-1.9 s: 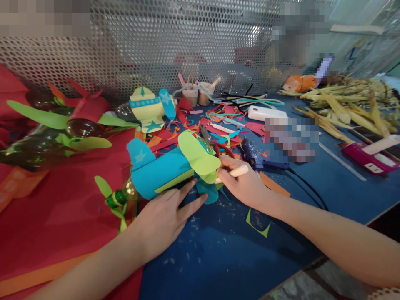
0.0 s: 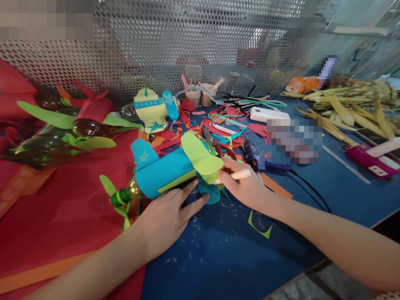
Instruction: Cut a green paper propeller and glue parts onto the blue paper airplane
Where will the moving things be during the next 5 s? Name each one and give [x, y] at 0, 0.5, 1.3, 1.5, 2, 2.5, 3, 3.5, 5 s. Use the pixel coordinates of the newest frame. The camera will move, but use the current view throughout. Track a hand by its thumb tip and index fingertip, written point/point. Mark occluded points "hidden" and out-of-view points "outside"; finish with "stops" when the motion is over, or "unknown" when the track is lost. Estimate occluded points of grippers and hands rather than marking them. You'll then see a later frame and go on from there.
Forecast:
white marker pen: [234, 176] [234, 176] [234, 176] [233, 175] [236, 176] [256, 185] [234, 171] [231, 173] [240, 205]
left hand: [187, 209]/[207, 197] [187, 208]/[207, 196] [188, 208]/[207, 197] [187, 207]/[207, 196] [187, 209]/[207, 197] [184, 213]/[204, 195] [187, 216]/[205, 205] [187, 211]/[190, 204] [174, 201]/[192, 191]
right hand: [220, 174]/[223, 179] [220, 174]/[221, 178] [220, 173]/[222, 178] [220, 172]/[225, 177] [222, 172]/[228, 180] [248, 171]/[236, 186] [218, 167]/[218, 163] [214, 176]/[217, 167] [213, 203]/[215, 204]

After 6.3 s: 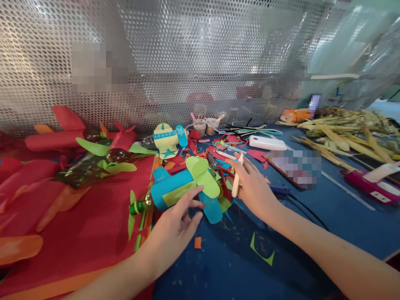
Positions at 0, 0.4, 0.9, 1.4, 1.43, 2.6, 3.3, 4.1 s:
white marker pen: [238, 175] [244, 196] [231, 203] [229, 202] [229, 202] [236, 196] [232, 206] [229, 199]
left hand: [198, 214]/[203, 191] [207, 206]/[208, 189] [205, 217]/[213, 205] [204, 217]/[210, 205] stops
right hand: [233, 176]/[226, 165] [228, 187]/[226, 183] [217, 200]/[219, 203] [215, 201]/[214, 203] [215, 201]/[214, 203] [222, 190]/[224, 195] [218, 200]/[221, 207] [215, 196]/[217, 198]

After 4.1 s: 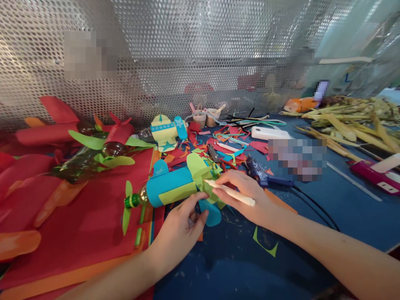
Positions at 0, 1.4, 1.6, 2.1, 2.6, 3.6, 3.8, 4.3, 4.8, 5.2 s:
white marker pen: [231, 193] [232, 197] [228, 197] [253, 184] [240, 194] [236, 193] [236, 192] [235, 193] [240, 195] [242, 199]
left hand: [205, 211]/[210, 198] [204, 211]/[210, 199] [203, 210]/[209, 197] [203, 210]/[207, 198] [200, 210]/[201, 194] [201, 208]/[204, 192] [201, 208]/[203, 191] [202, 209]/[205, 192] [201, 214]/[209, 198] [202, 217]/[210, 195]
right hand: [216, 189]/[218, 192] [215, 192]/[220, 197] [214, 193]/[217, 197] [235, 174]/[236, 178] [227, 190]/[227, 188] [224, 189]/[223, 190] [224, 189]/[222, 189] [224, 189]/[221, 189] [229, 187]/[224, 192] [232, 191]/[225, 194]

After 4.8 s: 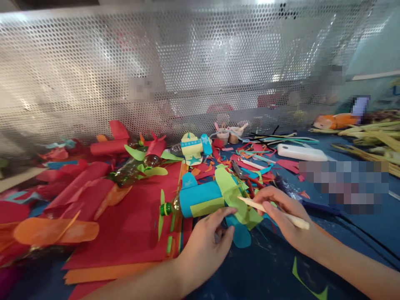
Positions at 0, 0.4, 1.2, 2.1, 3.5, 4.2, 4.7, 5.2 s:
white marker pen: [274, 212] [276, 217] [271, 211] [267, 206] stops
left hand: [231, 228]/[238, 213] [232, 232]/[239, 210] [231, 225]/[237, 204] stops
right hand: [261, 202]/[256, 207] [264, 207]/[256, 209] [256, 204]/[256, 204] [254, 201]/[254, 201] stops

